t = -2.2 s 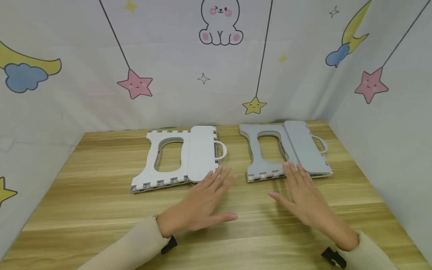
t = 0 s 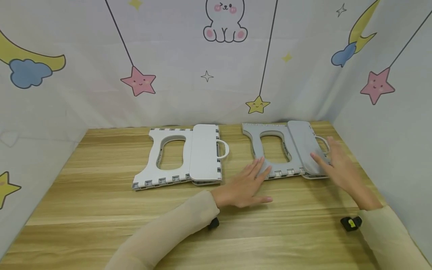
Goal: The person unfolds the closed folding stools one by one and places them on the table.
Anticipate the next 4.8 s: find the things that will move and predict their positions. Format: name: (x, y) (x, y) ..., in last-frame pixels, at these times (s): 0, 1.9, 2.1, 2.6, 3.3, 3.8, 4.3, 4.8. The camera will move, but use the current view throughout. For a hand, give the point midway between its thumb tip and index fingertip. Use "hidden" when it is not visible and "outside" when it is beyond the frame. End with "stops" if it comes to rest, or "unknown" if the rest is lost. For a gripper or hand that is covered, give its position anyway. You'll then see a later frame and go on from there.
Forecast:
grey folding stool: (290, 149) (290, 149) (290, 149) (291, 146) (291, 141) (291, 138) (290, 136) (287, 132)

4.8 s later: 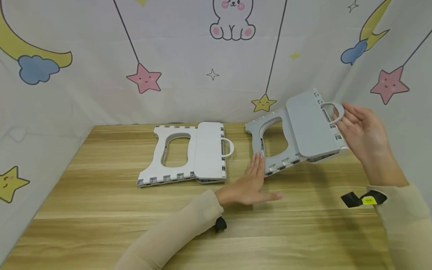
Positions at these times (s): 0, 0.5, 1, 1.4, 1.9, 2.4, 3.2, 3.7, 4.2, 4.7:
grey folding stool: (294, 132) (290, 128) (286, 126) (283, 125) (278, 123) (273, 123) (264, 122) (259, 121) (254, 123) (254, 123)
left hand: (267, 173) (265, 170) (262, 168) (260, 167) (257, 165) (255, 164) (251, 162) (248, 160) (247, 157) (245, 157)
right hand: (342, 104) (333, 96) (324, 90) (317, 87) (305, 83) (292, 80) (272, 77) (257, 78) (248, 78) (247, 79)

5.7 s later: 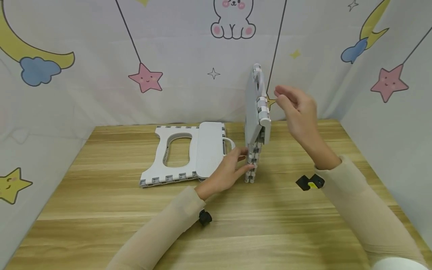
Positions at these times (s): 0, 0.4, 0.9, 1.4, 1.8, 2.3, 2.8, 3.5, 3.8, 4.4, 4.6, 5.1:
grey folding stool: (257, 122) (256, 122) (256, 122) (256, 123) (256, 123) (258, 123) (260, 124) (263, 125) (265, 125) (268, 126) stops
right hand: (273, 92) (273, 115) (261, 142) (251, 156) (251, 157) (253, 156) (258, 156) (266, 157) (269, 157) (275, 157) (276, 157) (280, 157)

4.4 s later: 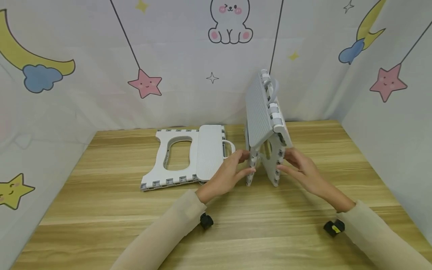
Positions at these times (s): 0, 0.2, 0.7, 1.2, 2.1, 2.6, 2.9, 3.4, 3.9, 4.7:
grey folding stool: (267, 127) (267, 128) (269, 129) (271, 129) (273, 130) (275, 130) (277, 130) (278, 131) (280, 131) (282, 132)
right hand: (274, 158) (276, 158) (279, 158) (282, 158) (287, 158) (290, 157) (292, 157) (295, 157) (298, 158) (300, 159)

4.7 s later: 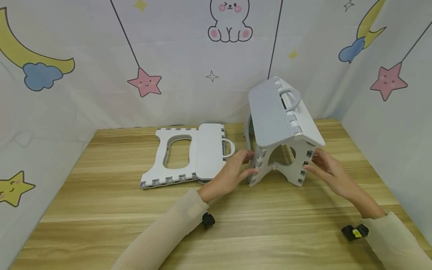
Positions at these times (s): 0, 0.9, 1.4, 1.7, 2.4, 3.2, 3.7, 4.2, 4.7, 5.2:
left hand: (252, 162) (252, 163) (253, 162) (253, 160) (239, 136) (263, 112) (275, 109) (276, 113) unknown
right hand: (300, 157) (301, 158) (303, 159) (303, 160) (320, 150) (310, 111) (294, 106) (291, 106) (291, 110) (293, 110)

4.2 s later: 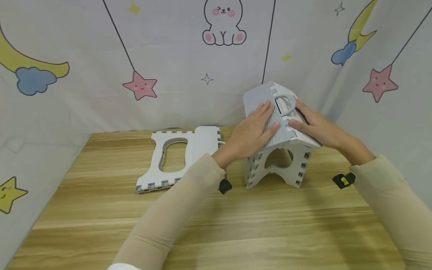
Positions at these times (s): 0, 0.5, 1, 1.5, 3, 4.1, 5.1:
right hand: (285, 108) (285, 112) (287, 112) (288, 113) (288, 116) (273, 114) (236, 141)

